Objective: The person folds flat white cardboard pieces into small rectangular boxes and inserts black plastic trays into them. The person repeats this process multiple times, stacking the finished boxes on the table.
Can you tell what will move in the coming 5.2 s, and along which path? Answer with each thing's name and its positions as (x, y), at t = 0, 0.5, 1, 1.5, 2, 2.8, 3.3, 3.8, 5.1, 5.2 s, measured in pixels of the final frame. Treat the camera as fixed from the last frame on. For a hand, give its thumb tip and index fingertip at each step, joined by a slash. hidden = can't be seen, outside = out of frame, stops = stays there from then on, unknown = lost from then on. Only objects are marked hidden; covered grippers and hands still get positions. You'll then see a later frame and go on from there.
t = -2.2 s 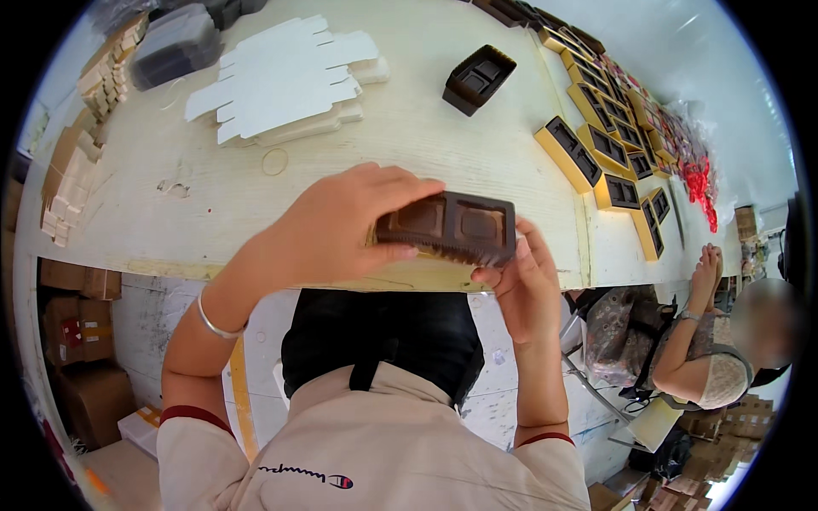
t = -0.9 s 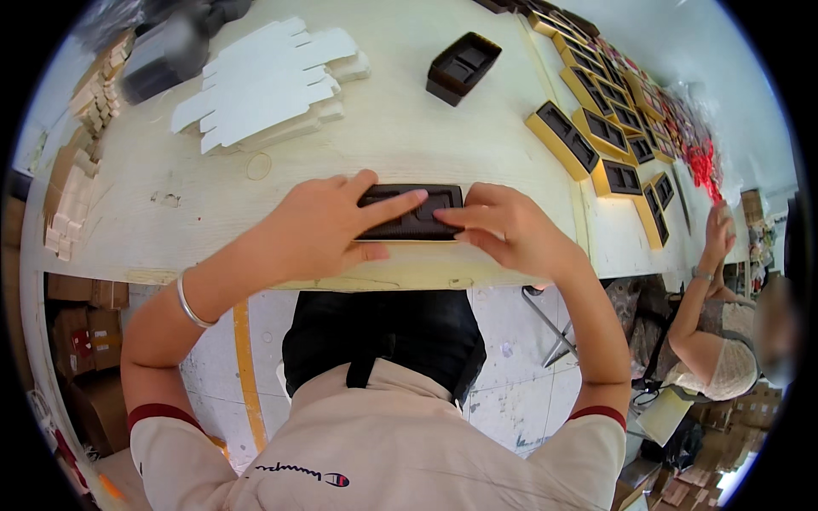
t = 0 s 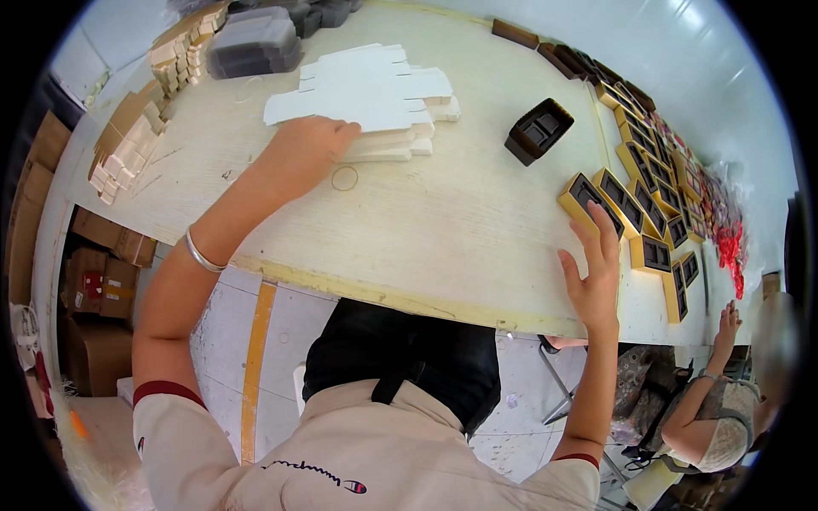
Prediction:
white and gold cardboard box blank: (357, 92) (360, 92) (468, 277) (459, 270) (454, 257) (439, 292) (441, 286) (461, 268) (466, 259) (469, 259)
left hand: (336, 146)/(344, 135) (335, 137)/(339, 129) (432, 340)/(444, 333) (435, 331)/(440, 318) (448, 308)/(453, 285) (429, 267)/(444, 267) (426, 274)/(444, 269) (396, 315)/(436, 300) (448, 309)/(451, 301) (452, 313)/(461, 298)
right hand: (565, 251)/(575, 226) (549, 273)/(558, 249) (486, 347)/(494, 331) (477, 335)/(481, 316) (472, 309)/(472, 291) (454, 324)/(457, 308) (447, 306)/(445, 300) (476, 304)/(464, 289) (468, 336)/(464, 313) (468, 330)/(470, 308)

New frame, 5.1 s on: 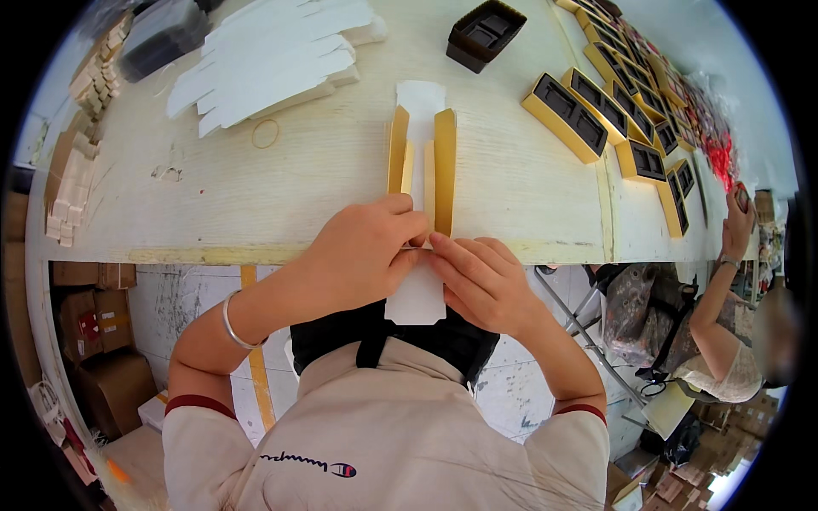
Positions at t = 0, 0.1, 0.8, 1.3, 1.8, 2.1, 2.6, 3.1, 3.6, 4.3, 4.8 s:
white and gold cardboard box blank: (419, 192) (423, 191) (413, 185) (425, 186) (427, 188) (409, 202) (405, 185) stops
left hand: (412, 253)/(413, 243) (417, 257)/(424, 238) (416, 260)/(414, 248) (388, 262)/(394, 260) (389, 252)/(414, 205) (378, 269)/(379, 245) (413, 243)/(408, 235) (398, 247)/(406, 233) (394, 234)/(397, 193) (381, 244)/(394, 219) (364, 249)/(377, 243)
right hand: (443, 279)/(429, 255) (442, 273)/(434, 249) (435, 261)/(429, 235) (433, 270)/(434, 259) (422, 260)/(425, 240) (457, 269)/(445, 241) (425, 252)/(431, 237) (433, 263)/(416, 245) (416, 237)/(427, 195) (420, 246)/(415, 231) (432, 259)/(420, 244)

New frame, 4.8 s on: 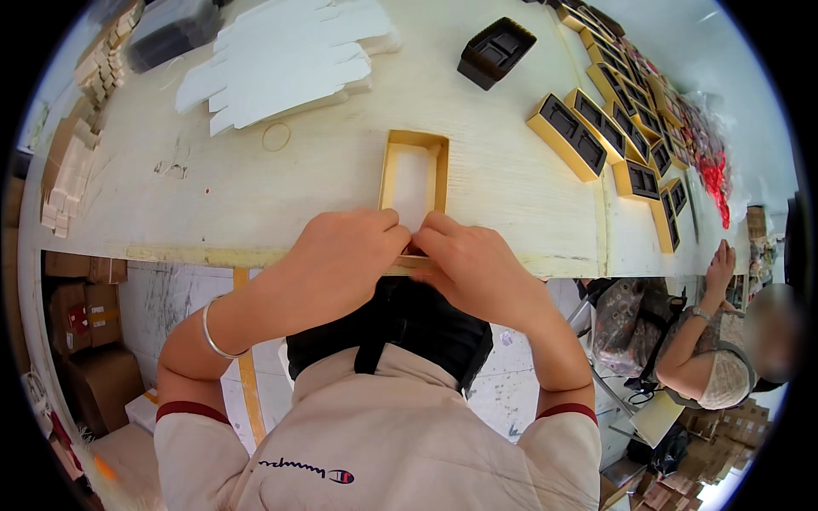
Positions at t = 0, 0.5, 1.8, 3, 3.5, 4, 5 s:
white and gold cardboard box blank: (413, 194) (418, 218) (414, 209) (421, 232) (415, 227) (414, 218) (450, 232)
black plastic tray: hidden hidden (594, 73) (421, 211) (415, 209) (413, 210) (451, 225)
left hand: (370, 256)/(384, 252) (369, 277)/(361, 255) (429, 283)/(381, 149) (391, 252)/(402, 193) (374, 251)/(419, 216) (380, 262)/(415, 216) (404, 263)/(424, 179)
right hand: (436, 269)/(426, 253) (480, 223)/(472, 209) (685, 119)/(664, 90) (456, 236)/(451, 202) (472, 237)/(454, 214) (454, 269)/(446, 207) (491, 266)/(500, 193)

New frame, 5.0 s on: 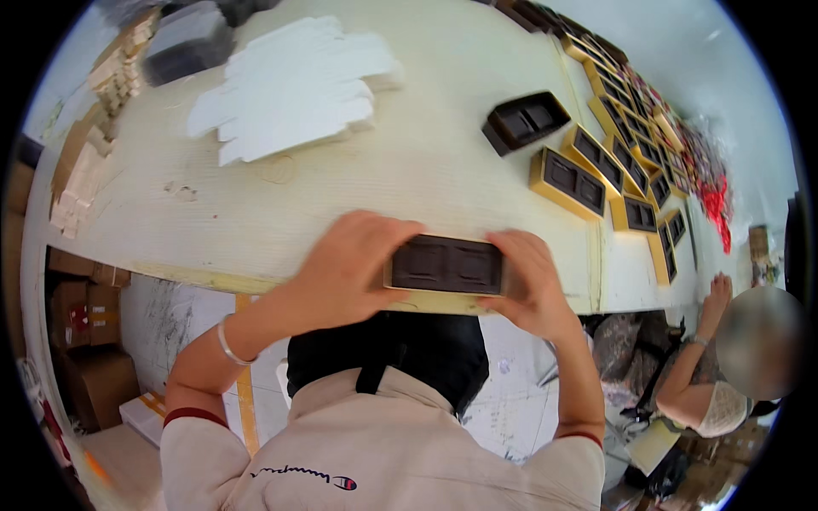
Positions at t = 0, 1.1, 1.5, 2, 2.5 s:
white and gold cardboard box blank: (445, 271) (568, 202) stops
black plastic tray: (446, 264) (575, 198) stops
white and gold cardboard box blank: (294, 88) (299, 72) (429, 273) (422, 252) (428, 245)
left hand: (400, 298)/(422, 220) (251, 130)/(259, 121) (408, 347)/(420, 329) (408, 323)/(410, 304) (391, 253)/(392, 226)
right hand: (485, 302)/(496, 233) (575, 253)/(606, 210) (446, 348)/(451, 329) (452, 319)/(446, 296) (416, 297)/(420, 252)

